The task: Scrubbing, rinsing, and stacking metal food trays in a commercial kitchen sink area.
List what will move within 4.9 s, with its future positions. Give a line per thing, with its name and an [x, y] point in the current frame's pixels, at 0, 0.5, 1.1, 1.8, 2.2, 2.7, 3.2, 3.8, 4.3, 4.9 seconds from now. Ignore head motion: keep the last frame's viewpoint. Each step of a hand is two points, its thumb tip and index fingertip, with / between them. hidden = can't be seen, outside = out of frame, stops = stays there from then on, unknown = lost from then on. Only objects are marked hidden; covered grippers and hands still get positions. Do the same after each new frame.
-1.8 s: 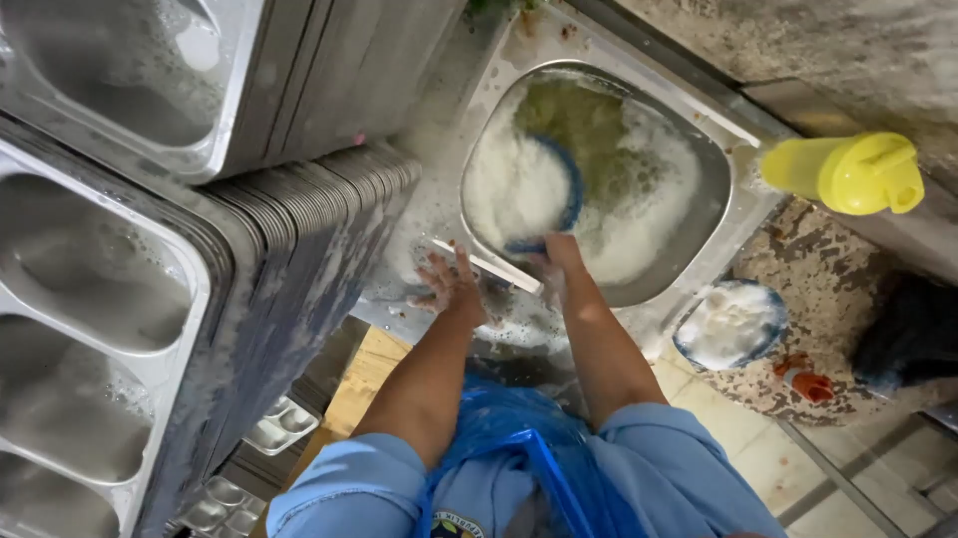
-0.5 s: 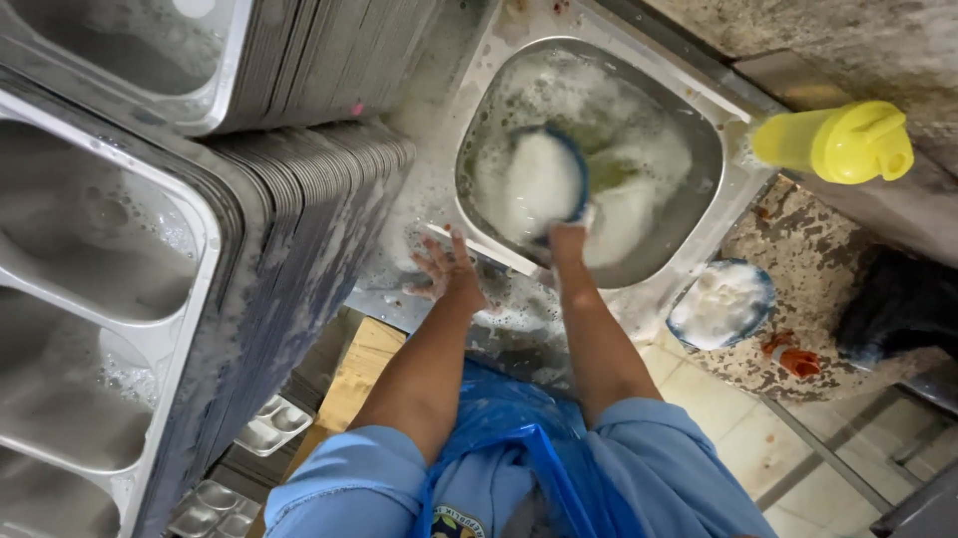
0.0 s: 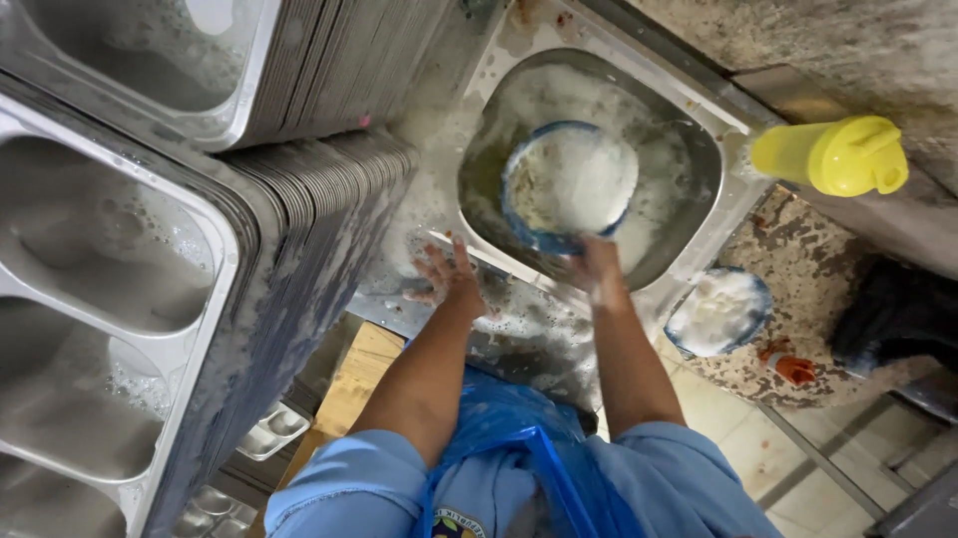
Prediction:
blue plastic colander: [569, 188] [639, 199] [527, 170] [635, 219] [626, 159] [529, 195] [595, 257] [769, 393] [787, 367] [813, 378]
left hand: [481, 312]/[454, 239] [480, 316]/[453, 240] [480, 313]/[452, 240] [481, 312]/[456, 237] [485, 315]/[457, 239] [485, 315]/[459, 239] [534, 347]/[499, 273] [560, 366]/[514, 282] [595, 367]/[538, 281] [557, 351]/[502, 284]
right hand: [570, 257]/[574, 245] [615, 266]/[626, 264] [529, 220]/[527, 221] [624, 285]/[634, 275] [596, 225]/[601, 231] [544, 252]/[549, 249] [597, 312]/[603, 306] [746, 427]/[771, 427] [772, 398]/[811, 388] [790, 407]/[824, 400]

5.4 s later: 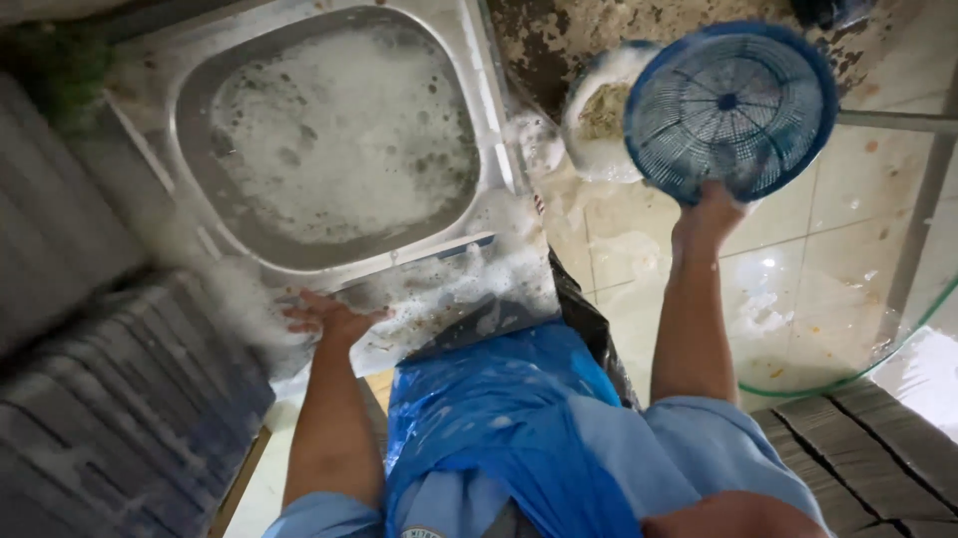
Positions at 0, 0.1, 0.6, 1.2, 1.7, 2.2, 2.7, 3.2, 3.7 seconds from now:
blue plastic colander: [729, 114] [657, 128] [378, 69] [342, 177] [334, 56] [373, 164] [428, 68] [342, 116] [359, 149]
left hand: [395, 311]/[317, 298] [391, 314]/[306, 292] [373, 311]/[286, 288] [353, 318]/[280, 285] stops
right hand: [691, 164]/[712, 153] [653, 179]/[672, 167] [413, 92]/[413, 58] [394, 196]/[392, 198] [352, 67]/[369, 19] [426, 206]/[430, 197] [487, 129]/[486, 127] [394, 150]/[398, 137] [418, 203]/[426, 194]

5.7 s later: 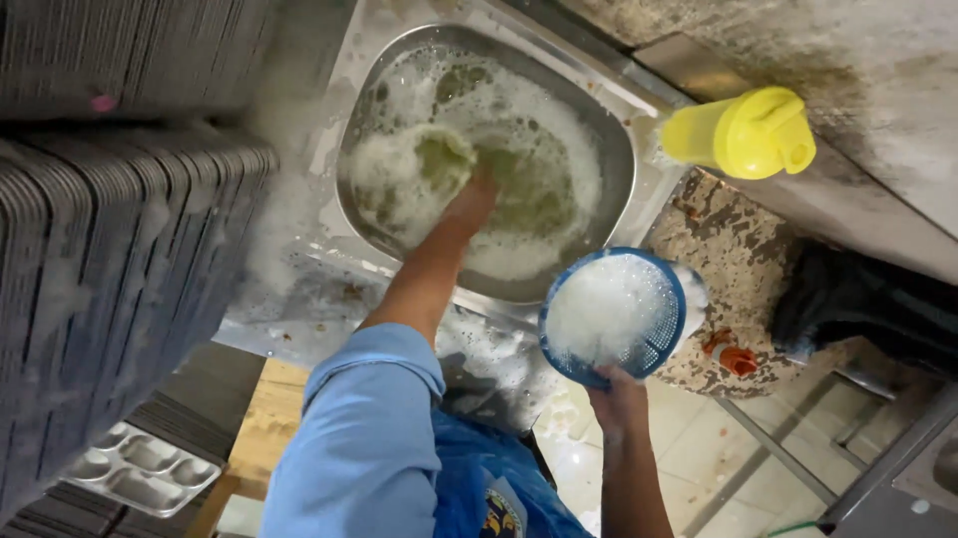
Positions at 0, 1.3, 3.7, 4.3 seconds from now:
blue plastic colander: [612, 317] [600, 296] [592, 303] [570, 250]
left hand: [485, 201]/[483, 189] [461, 183]/[464, 182] [480, 186]/[483, 171] [450, 235]/[445, 229]
right hand: [595, 358]/[608, 343] [582, 335]/[594, 323] [562, 347]/[574, 328] [576, 314]/[579, 301]

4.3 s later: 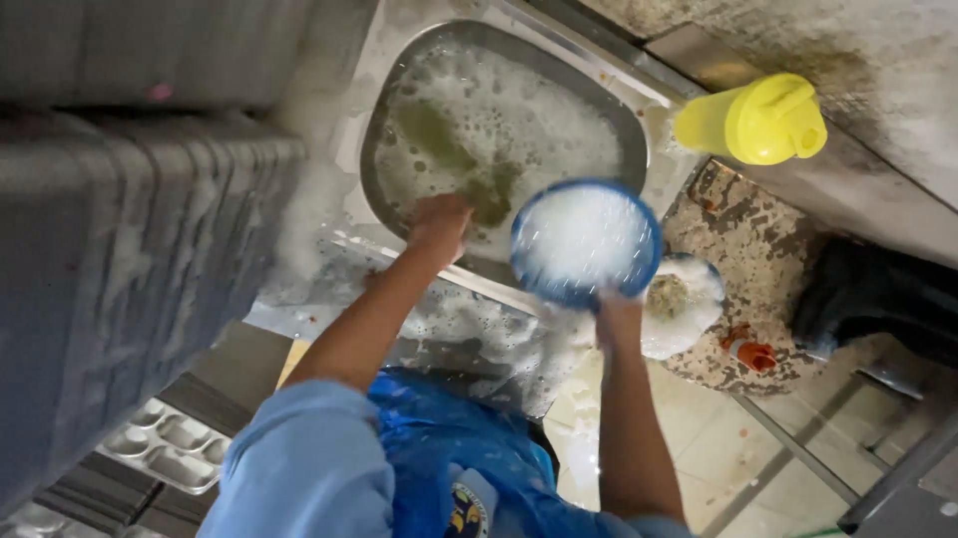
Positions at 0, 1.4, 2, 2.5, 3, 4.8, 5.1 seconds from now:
blue plastic colander: [585, 244] [579, 152] [460, 178] [600, 165] [442, 174] [784, 377] [635, 279]
left hand: [468, 228]/[463, 223] [387, 289]/[354, 237] [398, 307]/[355, 238] [402, 311]/[358, 241] [400, 297]/[354, 236] [432, 319]/[373, 231] [434, 319]/[374, 255]
right hand: [591, 306]/[593, 293] [574, 220]/[576, 223] [471, 226]/[478, 230] [606, 219]/[612, 211] [470, 228]/[469, 228] [743, 412]/[796, 420] [631, 341]/[643, 330]

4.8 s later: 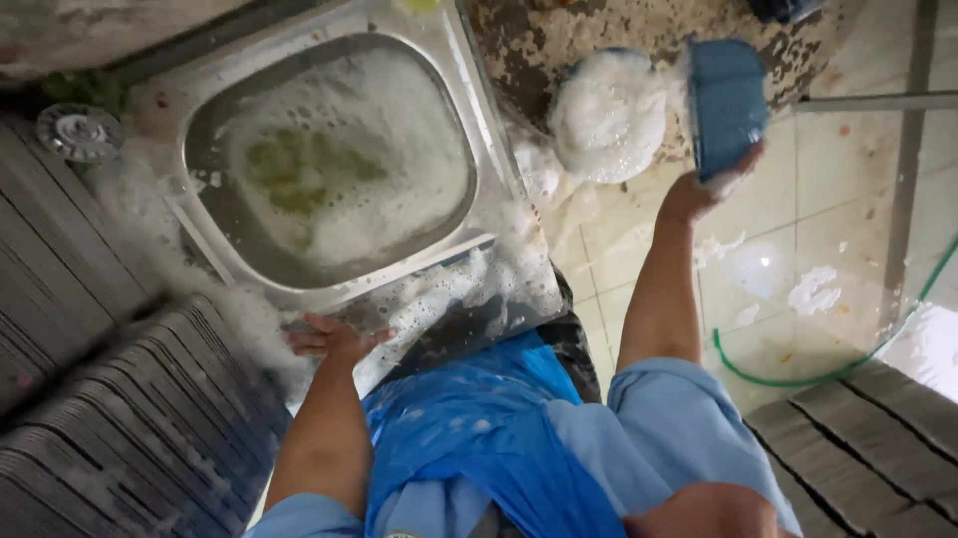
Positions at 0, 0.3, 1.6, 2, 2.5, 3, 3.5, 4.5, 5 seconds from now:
blue plastic colander: [724, 111] [544, 147] [386, 95] [345, 201] [410, 88] [350, 219] [377, 99] [365, 128] [342, 221]
left hand: [398, 336]/[304, 317] [396, 337]/[325, 328] [374, 339]/[306, 320] [367, 343]/[301, 322] [377, 339]/[309, 320] [345, 329]/[294, 328] [349, 328]/[297, 321] [341, 331]/[293, 322] [369, 336]/[307, 321]
right hand: [720, 174]/[763, 141] [589, 198]/[589, 181] [423, 129]/[428, 103] [400, 212]/[413, 192] [442, 124]/[447, 107] [395, 239]/[401, 239] [411, 157]/[432, 128] [393, 177]/[399, 124] [380, 246]/[383, 237]

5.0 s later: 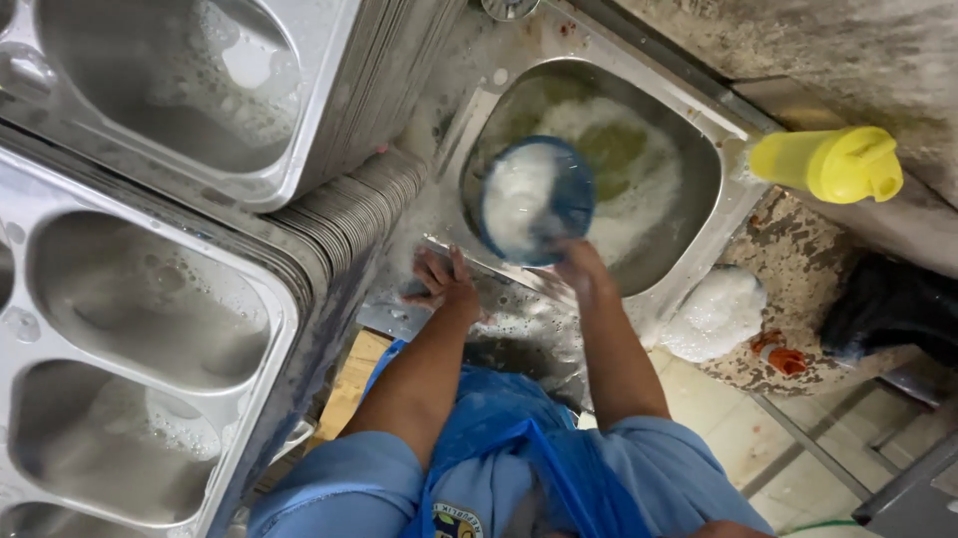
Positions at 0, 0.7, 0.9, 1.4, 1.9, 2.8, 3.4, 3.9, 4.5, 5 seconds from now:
blue plastic colander: [536, 200] [521, 178] [533, 201] [665, 198] [519, 191] [687, 303] [762, 350] [795, 364] [809, 362] [798, 334]
left hand: [480, 302]/[451, 245] [472, 272]/[453, 245] [472, 286]/[451, 247] [483, 310]/[454, 251] [501, 297]/[474, 251] [571, 190]/[569, 182] [566, 185]/[566, 176] [566, 202]/[556, 183] [564, 211]/[560, 192] [593, 202]/[572, 181]
right hand: [544, 246]/[547, 240] [537, 223]/[544, 231] [542, 248]/[542, 242] [649, 246]/[683, 239] [519, 241]/[522, 238] [670, 336]/[677, 329] [727, 371]/[739, 366] [783, 395]/[829, 396] [784, 391]/[832, 384] [776, 367]/[818, 363]

